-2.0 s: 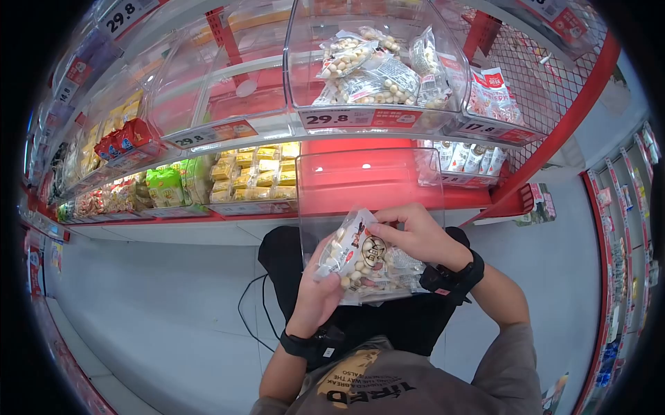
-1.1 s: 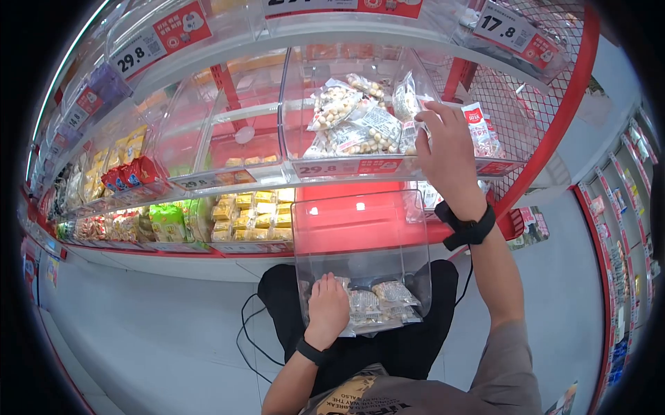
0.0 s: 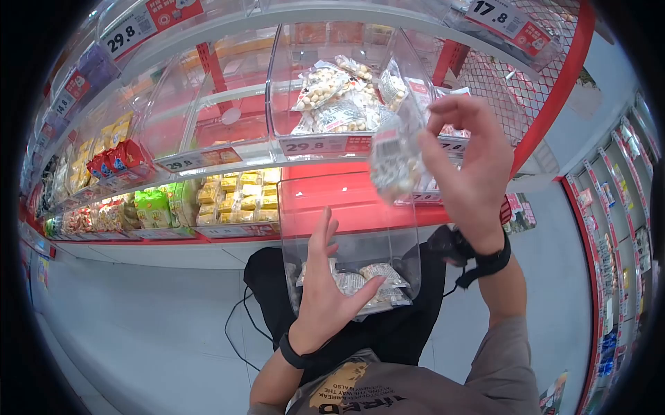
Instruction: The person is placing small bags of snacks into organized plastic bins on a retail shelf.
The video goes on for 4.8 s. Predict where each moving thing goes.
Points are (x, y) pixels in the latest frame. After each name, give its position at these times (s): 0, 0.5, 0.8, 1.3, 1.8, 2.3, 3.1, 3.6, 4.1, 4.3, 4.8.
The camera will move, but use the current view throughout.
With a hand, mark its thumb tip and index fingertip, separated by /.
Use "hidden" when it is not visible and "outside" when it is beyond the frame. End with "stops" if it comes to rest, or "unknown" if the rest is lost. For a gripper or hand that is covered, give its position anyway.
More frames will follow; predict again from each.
clear bag of white round snacks: (395, 161) (352, 269) (365, 275) (359, 251) (352, 266) (364, 269) (351, 268) hidden hidden hidden hidden
clear bag of white round snacks: (370, 116) (370, 116) (370, 116) (370, 116) (370, 116) (370, 116) (396, 81) (376, 260) (377, 269) (366, 244) (384, 232)
left hand: (376, 276)/(330, 213) (370, 294)/(373, 256) (370, 307)/(375, 264) (348, 260)/(348, 243) (328, 277)/(330, 257) (355, 275)/(356, 258) (357, 279)/(354, 252) (375, 270)/(363, 243) (382, 275)/(376, 251) (353, 249)/(348, 231) (342, 260)/(340, 238)
right hand: (427, 137)/(436, 107) (373, 263)/(343, 229) (377, 249)/(373, 242) (376, 259)/(365, 218) (373, 267)/(370, 262) (371, 281)/(368, 268) (423, 107)/(420, 79) (415, 254)/(409, 241) (391, 272)/(380, 244) (403, 246)/(398, 213) (406, 241)/(397, 227)

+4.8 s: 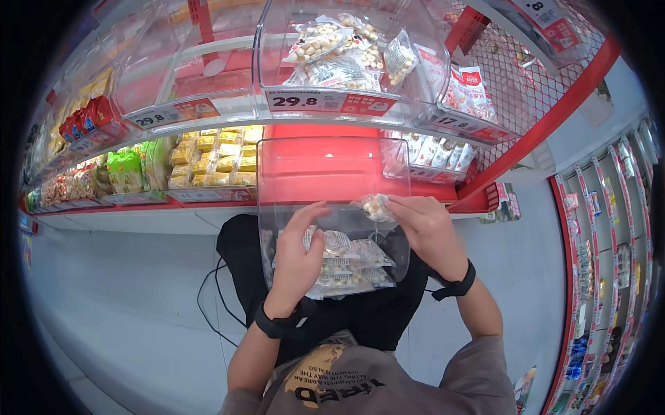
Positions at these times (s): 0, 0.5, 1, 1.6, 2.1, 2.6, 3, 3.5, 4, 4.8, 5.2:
clear bag of white round snacks: (376, 207) (358, 235) (367, 236) (367, 236) (367, 236) (367, 236) (367, 236) (367, 236) hidden hidden hidden
clear bag of white round snacks: (317, 43) (317, 43) (319, 48) (299, 231) (302, 204) (294, 216) (298, 217) (291, 226) (291, 226) (291, 226) (301, 225)
clear bag of white round snacks: (341, 73) (341, 73) (341, 73) (341, 73) (341, 73) (341, 73) (338, 71) (372, 30) (360, 217) (346, 225) (336, 220)
left hand: (326, 236)/(325, 210) (335, 254)/(328, 236) (351, 273)/(346, 236) (295, 249)/(297, 203) (240, 231)/(220, 198) (318, 225)/(313, 216) (329, 236)/(313, 219) (327, 246)/(323, 219) (337, 233)/(338, 202) (308, 230)/(301, 204) (297, 234)/(302, 215)
right hand: (400, 221)/(392, 203) (377, 261)/(369, 242) (344, 57)/(333, 33) (373, 259)/(364, 246) (336, 198)/(331, 189) (321, 246)/(314, 236) (329, 83)/(354, 56) (363, 54)/(379, 16) (382, 260)/(332, 193) (364, 208)/(365, 201) (358, 231)/(356, 222)

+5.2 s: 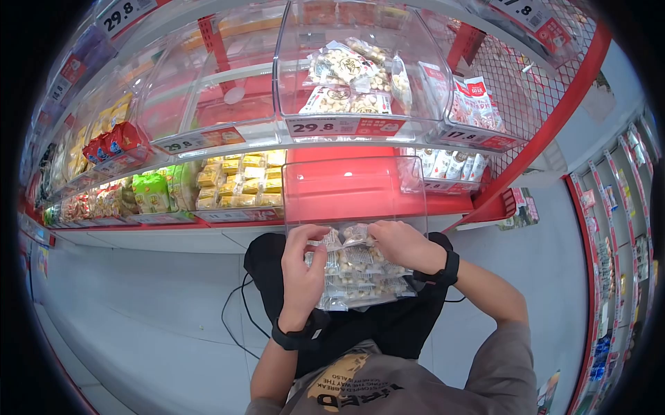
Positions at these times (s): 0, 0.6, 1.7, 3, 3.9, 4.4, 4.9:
clear bag of white round snacks: (401, 84) (401, 84) (329, 203) (365, 244) (383, 230) (383, 231) (387, 235)
left hand: (322, 248)/(326, 231) (349, 249)/(350, 231) (353, 239)/(342, 204) (363, 254)/(359, 235) (352, 251)/(349, 229) (354, 257)/(345, 232) (362, 279)/(363, 247)
right hand: (378, 244)/(376, 236) (369, 251)/(358, 229) (370, 238)/(366, 227) (382, 252)/(367, 229) (400, 247)/(392, 235) (398, 251)/(382, 230) (342, 99)/(337, 69)

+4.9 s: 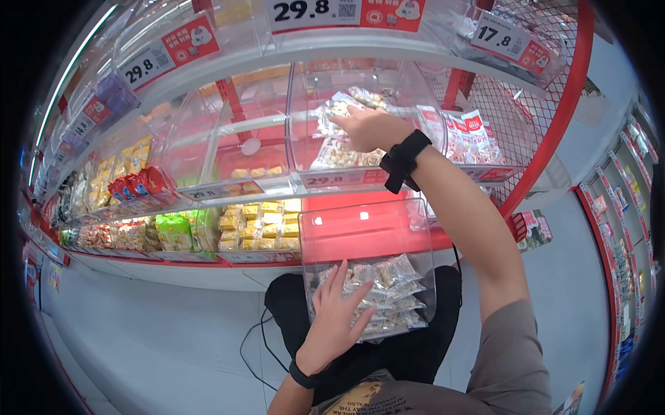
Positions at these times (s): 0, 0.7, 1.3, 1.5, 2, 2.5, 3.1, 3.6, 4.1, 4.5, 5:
clear bag of white round snacks: hidden hidden (367, 111) (363, 110) (344, 174) (304, 301) (310, 296) (340, 249) (327, 268) (337, 264) (334, 265)
clear bag of white round snacks: hidden hidden hidden (371, 128) (402, 230) (387, 250) (374, 248) (374, 248) (374, 248) (373, 245) (368, 235)
left hand: (372, 312)/(371, 284) (343, 331)/(343, 309) (346, 334)/(346, 314) (346, 336)/(347, 316) (323, 285)/(320, 246) (294, 281)/(301, 266) (280, 285)/(300, 266) (293, 307)/(302, 298) (342, 291)/(346, 280) (362, 284)/(348, 267) (350, 282)/(332, 256)
right hand: (348, 150)/(341, 121) (356, 118)/(358, 89) (385, 131)/(390, 113) (386, 125)/(386, 110) (429, 228)/(401, 188) (398, 270)/(394, 249) (336, 305)/(328, 281) (357, 254)/(353, 246) (340, 290)/(331, 263) (387, 241)/(387, 228) (386, 241)/(390, 225)

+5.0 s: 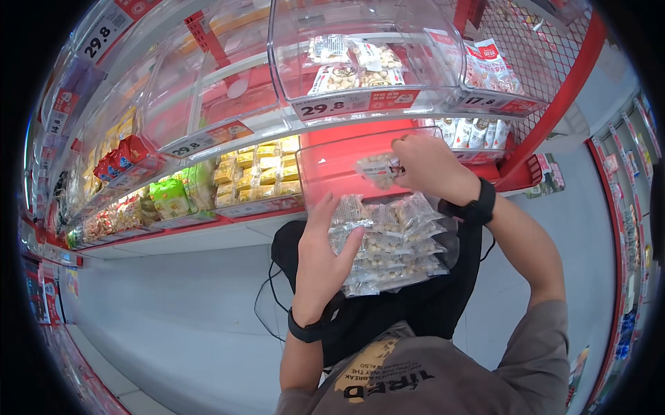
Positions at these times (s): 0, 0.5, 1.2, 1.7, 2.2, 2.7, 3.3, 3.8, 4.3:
clear bag of white round snacks: (380, 169) (360, 212) (370, 229) (377, 240) (376, 174) (377, 204) stops
clear bag of white round snacks: (375, 55) (375, 55) (375, 55) (375, 55) (375, 55) (375, 55) (375, 55) (381, 42) (360, 43)
left hand: (362, 227)/(338, 198) (330, 216)/(334, 202) (374, 246)/(359, 217) (379, 253)/(366, 233) (363, 237)/(363, 217) (359, 226)/(355, 202) (374, 228)/(374, 202) (374, 250)/(379, 209) (345, 241)/(349, 201)
right hand: (401, 177)/(404, 158) (379, 239)/(381, 211) (380, 228)/(364, 211) (382, 229)/(367, 221) (391, 186)/(384, 172) (400, 222)/(377, 193) (370, 105)/(358, 111) (373, 73)/(377, 66) (417, 51)/(394, 14)

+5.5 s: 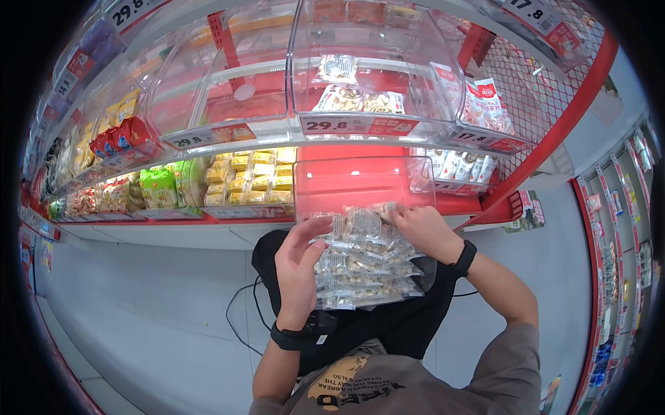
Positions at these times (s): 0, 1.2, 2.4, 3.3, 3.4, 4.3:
clear bag of white round snacks: (339, 100) (339, 100) (340, 99) (356, 233) (357, 230) (329, 208)
left hand: (323, 244)/(323, 220) (374, 231)/(365, 217) (363, 296)/(365, 267) (339, 252)/(338, 224) (337, 243)/(344, 213) (315, 232)/(314, 219)
right hand: (403, 222)/(401, 214) (401, 229)/(393, 218) (344, 100)/(361, 96) (379, 227)/(379, 194) (372, 239)/(365, 212) (344, 132)/(350, 131)

